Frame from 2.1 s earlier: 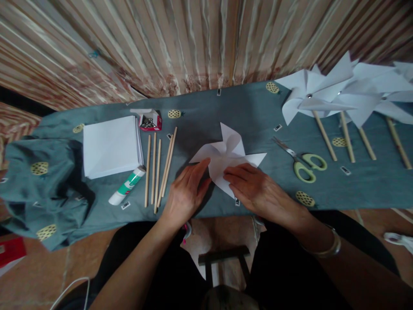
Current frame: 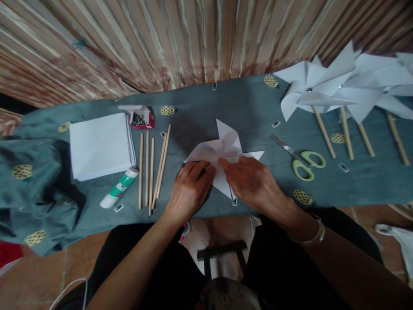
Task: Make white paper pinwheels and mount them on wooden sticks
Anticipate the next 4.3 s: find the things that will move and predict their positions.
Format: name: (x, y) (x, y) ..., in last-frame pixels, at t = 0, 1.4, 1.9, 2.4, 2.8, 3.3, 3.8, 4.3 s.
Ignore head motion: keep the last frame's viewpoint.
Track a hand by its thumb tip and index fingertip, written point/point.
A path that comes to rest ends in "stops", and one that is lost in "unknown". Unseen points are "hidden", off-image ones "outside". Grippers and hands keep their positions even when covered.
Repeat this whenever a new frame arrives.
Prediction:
white glue stick cap: (106, 201) (106, 201) (106, 201) (106, 201) (106, 201) (106, 201) (106, 201) (135, 197)
left hand: (211, 179)/(214, 170) (218, 178)/(221, 166) (219, 177)/(221, 167) (218, 175)/(219, 168) (215, 173)/(220, 166) (217, 175)/(221, 167) (208, 174)/(211, 163) (124, 184)/(121, 171)
right hand: (226, 171)/(218, 161) (229, 171)/(219, 160) (224, 171)/(218, 161) (227, 169)/(218, 161) (229, 168)/(217, 160) (240, 162)/(229, 154) (232, 167)/(222, 159) (224, 169)/(214, 163)

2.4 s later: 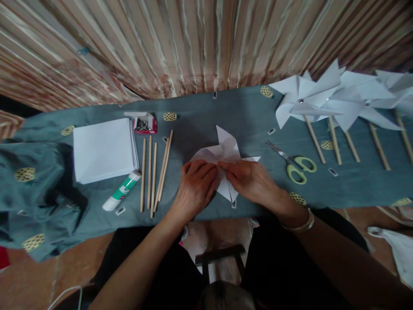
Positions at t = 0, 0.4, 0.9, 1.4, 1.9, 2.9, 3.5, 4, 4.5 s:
green and white glue stick: (122, 190) (122, 190) (122, 190) (122, 190) (124, 189) (226, 173) (255, 163) (252, 165) (251, 165)
white glue stick cap: (108, 204) (108, 204) (108, 204) (108, 204) (138, 199) (207, 189) (216, 187) stops
left hand: (219, 179)/(220, 172) (216, 178)/(220, 171) (219, 180)/(222, 171) (210, 178)/(212, 167) (130, 187)/(127, 175) (219, 193)/(219, 182) (230, 193)/(227, 178) (237, 193)/(235, 177) (238, 189)/(236, 173)
right hand: (227, 173)/(218, 165) (229, 172)/(218, 164) (240, 167)/(229, 160) (232, 172)/(223, 164) (225, 174)/(215, 168) (233, 186)/(225, 170) (260, 159)/(253, 159) (258, 158)/(249, 165) (256, 158)/(245, 164)

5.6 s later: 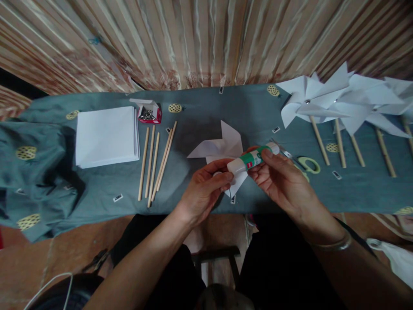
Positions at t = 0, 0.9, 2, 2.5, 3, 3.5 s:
white paper pinwheel: (223, 154) (223, 154) (230, 159) (233, 160) (225, 155) (225, 155)
green and white glue stick: (252, 158) (293, 141) (321, 138) (310, 137) (281, 149) (242, 158)
white glue stick cap: (217, 175) (200, 164) hidden hidden (219, 168) (208, 169)
left hand: (238, 176)/(235, 163) (214, 161)/(213, 155) (225, 155)/(226, 161) (229, 155)/(228, 167) (226, 175)/(221, 154) (220, 176)/(216, 160)
right hand: (260, 151)/(254, 152) (302, 132)/(302, 135) (329, 125)/(339, 132) (331, 122)/(321, 131) (296, 138)/(282, 142) (253, 153)/(245, 151)

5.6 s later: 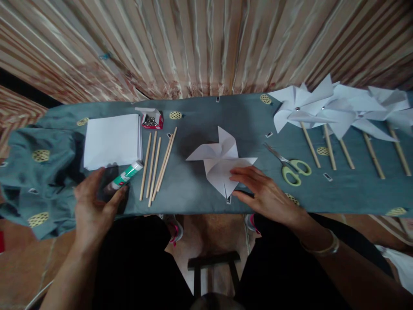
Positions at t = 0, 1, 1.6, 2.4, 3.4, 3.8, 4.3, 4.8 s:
left hand: (123, 187)/(104, 163) (213, 179)/(220, 166) (209, 170)/(216, 160) (221, 178)/(230, 168) (219, 173)/(230, 164) (221, 170)/(230, 165) stops
right hand: (235, 191)/(227, 182) (230, 168)/(230, 167) (230, 168)/(231, 168) (232, 167)/(230, 166) (231, 164)/(232, 166) (240, 158)/(233, 154) (230, 165)/(222, 160) (230, 164)/(220, 160)

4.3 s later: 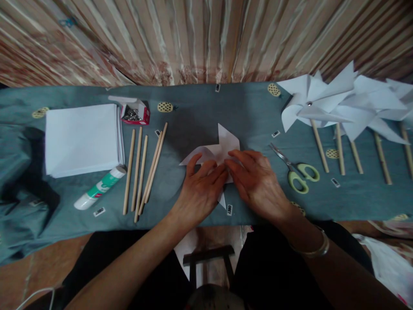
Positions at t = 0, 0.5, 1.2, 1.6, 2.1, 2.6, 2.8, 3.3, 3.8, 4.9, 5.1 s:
white paper pinwheel: (221, 158) (220, 156) (220, 156) (219, 161) (216, 164) (214, 175) (218, 162) (219, 165) (219, 164) (223, 162) (221, 162)
left hand: (222, 180)/(232, 175) (218, 180)/(231, 174) (217, 180)/(230, 176) (205, 170)/(215, 166) (197, 173)/(204, 175) (180, 193)/(187, 202) (176, 190)/(184, 194) (192, 179)/(190, 178) (200, 175)/(196, 180) (217, 170)/(213, 157) (223, 173)/(217, 159)
right hand: (233, 171)/(222, 164) (231, 170)/(219, 164) (229, 173)/(218, 164) (226, 173)/(215, 165) (223, 176)/(213, 165) (225, 175)/(215, 167) (225, 175)/(214, 166) (223, 175)/(213, 162) (225, 175)/(212, 163) (243, 152)/(243, 135) (238, 152)/(239, 135)

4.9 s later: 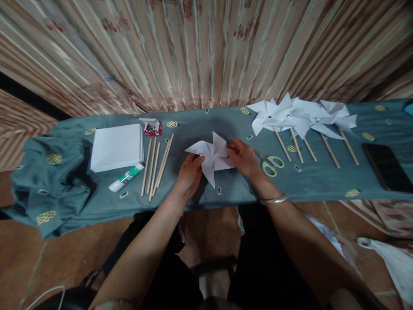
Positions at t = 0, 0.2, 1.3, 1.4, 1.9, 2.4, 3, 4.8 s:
white paper pinwheel: (212, 156) (211, 155) (215, 158) (215, 158) (214, 159) (214, 159) (204, 158) (94, 146)
left hand: (206, 157)/(204, 151) (210, 158)/(207, 152) (217, 163)/(213, 158) (215, 162)/(213, 158) (217, 164)/(213, 158) (216, 163)/(211, 158) (206, 161)/(201, 157) (95, 144)/(97, 142)
right hand: (227, 150)/(226, 140) (222, 149)/(223, 139) (220, 160)/(220, 150) (219, 159)/(220, 150) (217, 160)/(218, 150) (214, 163)/(216, 152) (232, 135)/(233, 130) unknown

